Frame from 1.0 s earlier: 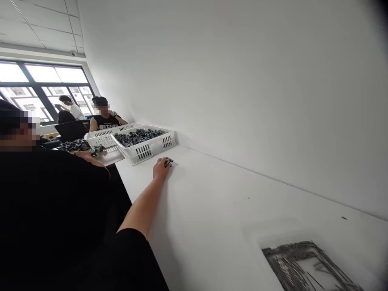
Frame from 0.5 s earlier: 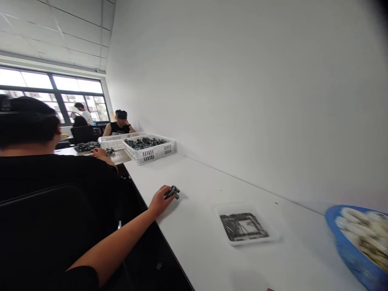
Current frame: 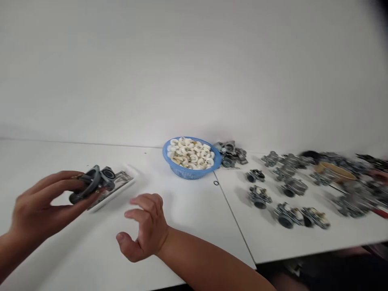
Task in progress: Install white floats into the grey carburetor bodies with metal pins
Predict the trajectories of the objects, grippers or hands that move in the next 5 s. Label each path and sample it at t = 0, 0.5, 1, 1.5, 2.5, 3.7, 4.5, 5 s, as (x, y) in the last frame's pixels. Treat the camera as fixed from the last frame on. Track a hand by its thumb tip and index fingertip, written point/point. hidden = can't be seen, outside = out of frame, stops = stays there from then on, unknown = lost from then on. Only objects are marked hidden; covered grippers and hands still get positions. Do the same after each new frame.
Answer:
grey carburetor body: (45, 207) (148, 191) (142, 189) (142, 190) (141, 189) (142, 191) (145, 196) (147, 196)
right hand: (114, 239)/(122, 219) (143, 190)/(148, 180) (135, 201)/(146, 182) (134, 200)/(145, 182) (143, 195)/(142, 180) (153, 183)/(154, 169) (191, 162)/(194, 155) (160, 183)/(159, 170)

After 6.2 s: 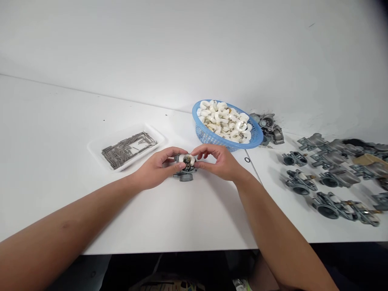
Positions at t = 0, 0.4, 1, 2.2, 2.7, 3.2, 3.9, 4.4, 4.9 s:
grey carburetor body: (186, 168) (186, 169) (188, 171) (186, 169) (185, 168) (186, 167) (176, 168) (173, 167) (181, 156)
white plastic float: (187, 159) (184, 156) (179, 160) (189, 160) (188, 160) (188, 160) hidden hidden (183, 149)
left hand: (186, 164)/(187, 155) (187, 165)/(185, 154) (182, 162)/(179, 159) (187, 183)/(182, 145) (187, 181)/(186, 151) (185, 179)/(187, 155) (189, 178)/(190, 160) (190, 175)/(192, 159) (188, 167)/(183, 146)
right hand: (193, 165)/(191, 156) (189, 159)/(189, 152) (182, 167)/(181, 163) (183, 175)/(183, 155) (189, 174)/(184, 154) (186, 174)/(186, 153) (148, 144)/(144, 142) (152, 146)/(145, 148) (206, 145)/(204, 140)

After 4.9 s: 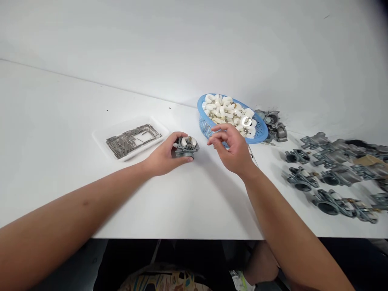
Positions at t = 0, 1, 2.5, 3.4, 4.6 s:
thin metal pin: (209, 143) (203, 144) (199, 142) stops
left hand: (192, 160)/(187, 139) (195, 155)/(188, 135) (195, 153)/(190, 131) stops
right hand: (212, 138)/(210, 133) (210, 144)/(206, 145) (202, 142)/(199, 143) stops

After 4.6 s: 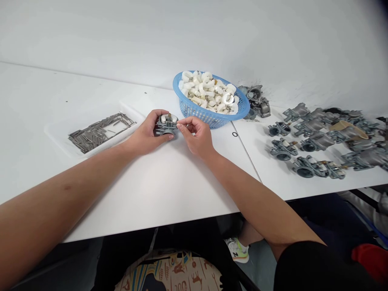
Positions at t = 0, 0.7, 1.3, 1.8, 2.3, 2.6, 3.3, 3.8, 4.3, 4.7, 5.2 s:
thin metal pin: (176, 124) (175, 124) (174, 124) (174, 125) (174, 125) (174, 126) (173, 126) (173, 128) (173, 128) (171, 127) (169, 128)
left hand: (175, 138)/(168, 115) (174, 139)/(168, 116) (173, 139)/(168, 116) (170, 128)/(168, 116) (173, 129)/(168, 117) (172, 129)/(168, 117) (172, 131)/(169, 116) (172, 132)/(169, 118) (174, 132)/(170, 117) (173, 130)/(169, 117) (170, 134)/(169, 118)

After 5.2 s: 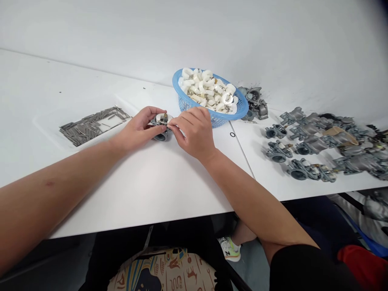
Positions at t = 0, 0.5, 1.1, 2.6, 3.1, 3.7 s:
left hand: (168, 130)/(167, 114) (169, 130)/(160, 116) (168, 128)/(161, 115) (170, 128)/(167, 117) (166, 120)/(170, 117) (166, 122)/(171, 118)
right hand: (171, 122)/(171, 127) (173, 123)/(174, 127) (172, 123)/(171, 125) (174, 128)/(172, 127) (168, 137)/(172, 116) (166, 146)/(171, 114)

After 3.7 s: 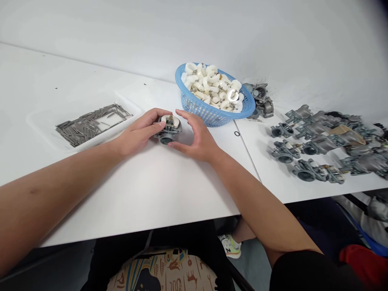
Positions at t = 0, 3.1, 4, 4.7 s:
grey carburetor body: (168, 130) (330, 188) (215, 156) (214, 157)
white plastic float: (170, 121) (351, 174) (216, 150) (214, 152)
left hand: (169, 121)/(173, 117) (190, 139)/(185, 120) (203, 163)/(194, 151) (203, 164)/(195, 153)
right hand: (169, 147)/(174, 112) (303, 197)/(386, 191) (203, 159)/(229, 157) (200, 160)/(227, 157)

